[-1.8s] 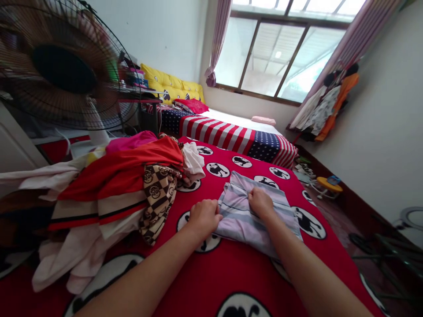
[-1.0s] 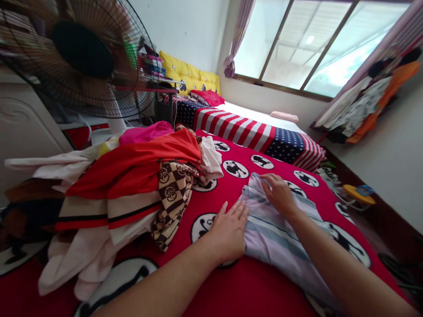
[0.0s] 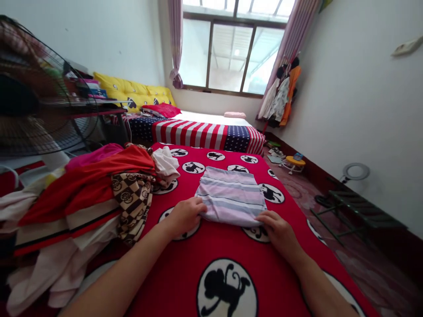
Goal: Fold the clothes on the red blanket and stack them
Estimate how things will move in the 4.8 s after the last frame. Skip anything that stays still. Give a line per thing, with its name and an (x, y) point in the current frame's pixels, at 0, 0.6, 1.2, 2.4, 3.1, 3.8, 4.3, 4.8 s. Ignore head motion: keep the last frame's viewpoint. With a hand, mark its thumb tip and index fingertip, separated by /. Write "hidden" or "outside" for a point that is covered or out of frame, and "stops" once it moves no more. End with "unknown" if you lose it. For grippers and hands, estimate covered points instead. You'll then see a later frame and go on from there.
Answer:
lavender striped collared shirt: (231, 196) (234, 199) (232, 200) (232, 202) (231, 203) (236, 207) (230, 202) (230, 193)
left hand: (199, 215)/(206, 214) (216, 204)/(217, 208) (227, 218)/(219, 190) (221, 211)/(207, 193) (227, 194)/(224, 185) (224, 182)/(217, 174) (214, 176)/(207, 168) (223, 163)/(219, 161)
right hand: (264, 221)/(255, 219) (266, 213)/(258, 212) (258, 197)/(260, 192) (251, 204)/(256, 194) (235, 184)/(232, 177) (250, 179)/(252, 175) (249, 183)/(254, 181) unknown

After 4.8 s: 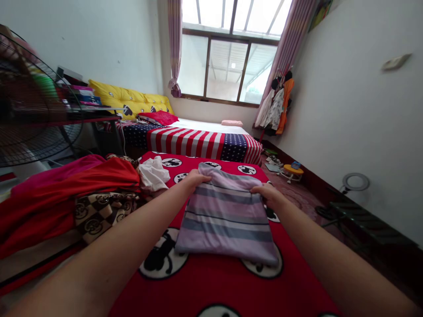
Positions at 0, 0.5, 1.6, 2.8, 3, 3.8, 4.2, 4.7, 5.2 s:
lavender striped collared shirt: (226, 213) (235, 201) (229, 227) (231, 226) (230, 227) (234, 226) (234, 226) (233, 251) (230, 277)
left hand: (217, 177)/(213, 175) (197, 202)/(205, 200) (182, 224)/(184, 228) (195, 248)/(196, 238) (192, 262)/(198, 246) (200, 255)/(202, 237) (198, 247)/(202, 243) (174, 215)/(175, 208) (184, 238)/(178, 214)

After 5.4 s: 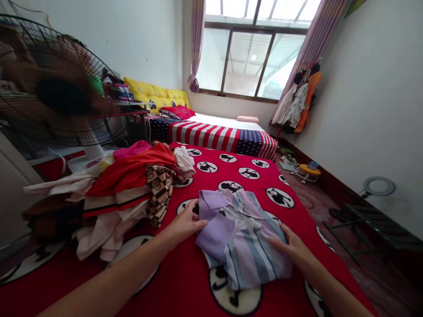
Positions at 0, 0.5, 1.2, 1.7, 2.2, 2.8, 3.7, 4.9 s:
lavender striped collared shirt: (243, 234) (243, 235) (265, 179) (262, 171) (261, 170) (262, 171) (264, 174) (264, 174)
left hand: (208, 221)/(201, 200) (217, 228)/(210, 208) (242, 162)/(241, 156) (248, 168)/(249, 162) (247, 166)/(247, 162) (250, 177)/(251, 170) (254, 178)/(250, 170) (225, 202)/(220, 190)
right hand: (268, 235)/(267, 222) (269, 234)/(269, 220) (293, 176)/(291, 163) (282, 174)/(286, 169) (278, 175)/(281, 170) (284, 181)/(289, 177) (278, 180)/(287, 179) (247, 211)/(252, 201)

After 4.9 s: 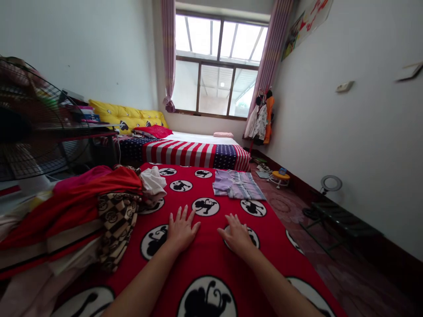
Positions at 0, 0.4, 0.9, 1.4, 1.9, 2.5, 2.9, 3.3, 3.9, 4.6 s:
brown checkered garment with red trim: (98, 210) (98, 210) (98, 210) (98, 210) (98, 210) (98, 210) (98, 210) (98, 210) (122, 207) (180, 225)
right hand: (222, 227)/(227, 214) (216, 235)/(219, 222) unknown

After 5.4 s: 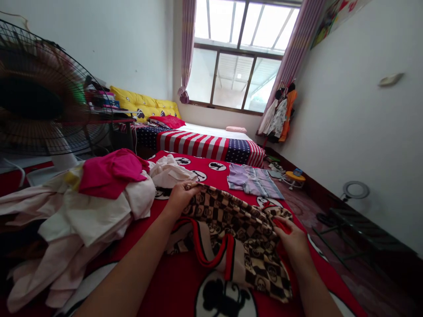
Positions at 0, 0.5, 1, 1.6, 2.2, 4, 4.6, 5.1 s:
brown checkered garment with red trim: (233, 233) (229, 230) (224, 210) (221, 256) (231, 255) (218, 250) (224, 256) (226, 236)
left hand: (203, 189)/(204, 189) (200, 186)/(203, 184) (199, 206)/(196, 194) (193, 182)/(199, 182) (191, 187)/(198, 179) unknown
right hand: (272, 222)/(277, 213) (253, 226)/(255, 212) (273, 233)/(270, 225) (256, 233)/(260, 213) (313, 225)/(311, 219) (251, 226)/(252, 223) (267, 209)/(265, 206) (275, 296)/(264, 270)

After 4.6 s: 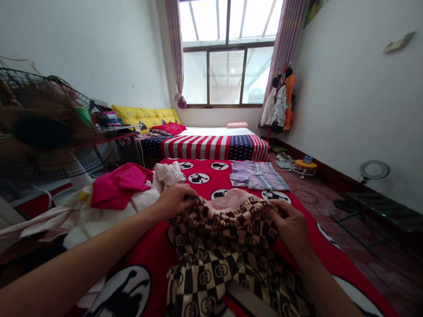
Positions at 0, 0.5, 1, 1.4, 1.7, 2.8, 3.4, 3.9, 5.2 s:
brown checkered garment with red trim: (228, 251) (227, 232) (228, 232) (234, 246) (241, 243) (245, 239) (236, 250) (233, 243) (224, 254)
left hand: (193, 196)/(199, 195) (182, 250)/(189, 234) unknown
right hand: (266, 201)/(265, 199) (277, 284)/(266, 260) (314, 279)/(304, 273) (294, 246)/(288, 251) (279, 209)/(284, 200) (292, 196)/(295, 193) outside/(238, 308) outside/(216, 285) outside/(301, 283)

